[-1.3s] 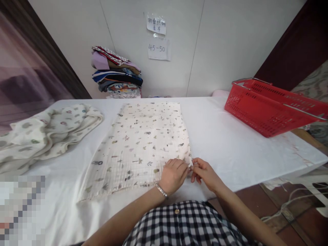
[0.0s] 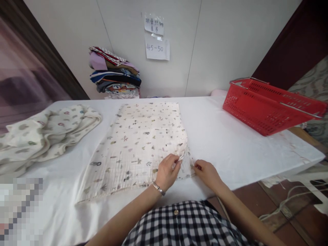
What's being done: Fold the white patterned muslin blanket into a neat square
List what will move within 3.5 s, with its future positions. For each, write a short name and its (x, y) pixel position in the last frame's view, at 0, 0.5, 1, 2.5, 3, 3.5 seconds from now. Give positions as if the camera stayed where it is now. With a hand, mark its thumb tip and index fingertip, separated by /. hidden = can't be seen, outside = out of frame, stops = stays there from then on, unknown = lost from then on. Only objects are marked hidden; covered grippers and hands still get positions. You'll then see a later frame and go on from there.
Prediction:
left hand: (180, 162)/(180, 163) (183, 165)/(185, 163) (179, 158)/(179, 157) (182, 163)/(183, 161) (186, 166)/(188, 165) (190, 172)/(191, 168)
right hand: (195, 168)/(197, 172) (191, 163)/(194, 163) (195, 162)/(195, 159) (195, 161)/(194, 159) (194, 159)/(191, 153) (192, 160)/(191, 153)

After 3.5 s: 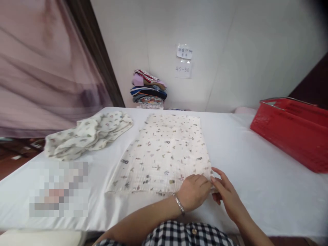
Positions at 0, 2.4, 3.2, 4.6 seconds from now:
white patterned muslin blanket: (168, 150) (170, 154) (165, 154) (155, 146)
left hand: (210, 190)/(212, 187) (107, 184)/(105, 185) (109, 175)/(109, 175) unknown
right hand: (213, 177)/(212, 169) (209, 193)/(210, 180) (205, 191)/(205, 174) (203, 129)/(198, 134)

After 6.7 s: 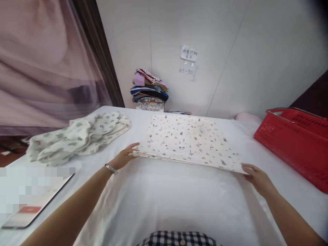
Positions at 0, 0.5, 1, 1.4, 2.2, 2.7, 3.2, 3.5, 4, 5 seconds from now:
white patterned muslin blanket: (187, 139) (190, 155) (187, 153) (186, 152) (185, 150) stops
left hand: (139, 156)/(140, 155) (129, 180)/(135, 175) (137, 190)/(145, 177) (166, 184)/(170, 182) (167, 170)/(168, 168) (165, 174)/(169, 177) (171, 181)/(173, 179) (172, 176)/(171, 178) (172, 172)/(173, 174) (171, 180)/(172, 181)
right hand: (241, 169)/(242, 167) (246, 188)/(247, 188) (232, 200)/(229, 187) (221, 191)/(214, 183) (219, 179)/(217, 179) (218, 184)/(211, 185) (212, 183)/(207, 182) (212, 181)/(206, 181) (210, 185)/(207, 181) (217, 186)/(212, 185)

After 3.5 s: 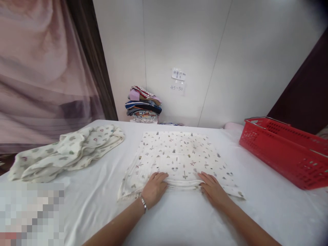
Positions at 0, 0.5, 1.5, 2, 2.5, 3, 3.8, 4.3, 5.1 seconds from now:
left hand: (167, 186)/(166, 188) (167, 181)/(168, 184) (166, 189)/(167, 190) (165, 191)/(167, 193) (165, 194)/(165, 197) (162, 203)/(164, 205) (166, 154)/(165, 149) (164, 141)/(161, 137) (169, 143)/(167, 139)
right hand: (206, 188)/(201, 189) (204, 191)/(202, 188) (210, 192)/(206, 192) (213, 196)/(207, 196) (214, 199)/(206, 200) (212, 207)/(204, 206) (193, 151)/(192, 149) (187, 140)/(187, 138) (197, 143)/(199, 140)

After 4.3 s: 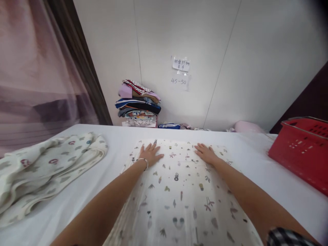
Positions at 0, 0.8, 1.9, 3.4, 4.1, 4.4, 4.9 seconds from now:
white patterned muslin blanket: (183, 191) (183, 191) (183, 191) (183, 191) (195, 200) (196, 233) (196, 243)
left hand: (163, 154)/(159, 148) (170, 159)/(167, 151) (170, 180)/(167, 166) (155, 223)/(157, 193) outside/(146, 237) outside outside
right hand: (195, 151)/(195, 147) (210, 156)/(211, 151) (219, 192)/(212, 177) (310, 243)/(301, 229) outside/(297, 232) outside outside

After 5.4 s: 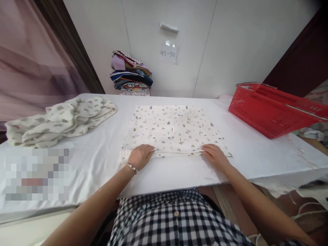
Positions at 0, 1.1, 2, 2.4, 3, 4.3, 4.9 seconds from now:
left hand: (153, 151)/(155, 150) (162, 159)/(164, 152) (128, 147)/(121, 145) (127, 146)/(119, 143) (152, 152)/(153, 149) (224, 151)/(223, 148) (223, 148)/(225, 150)
right hand: (205, 152)/(200, 150) (229, 151)/(230, 148) (231, 145)/(230, 140) (231, 154)/(229, 147) (232, 150)/(230, 149) stops

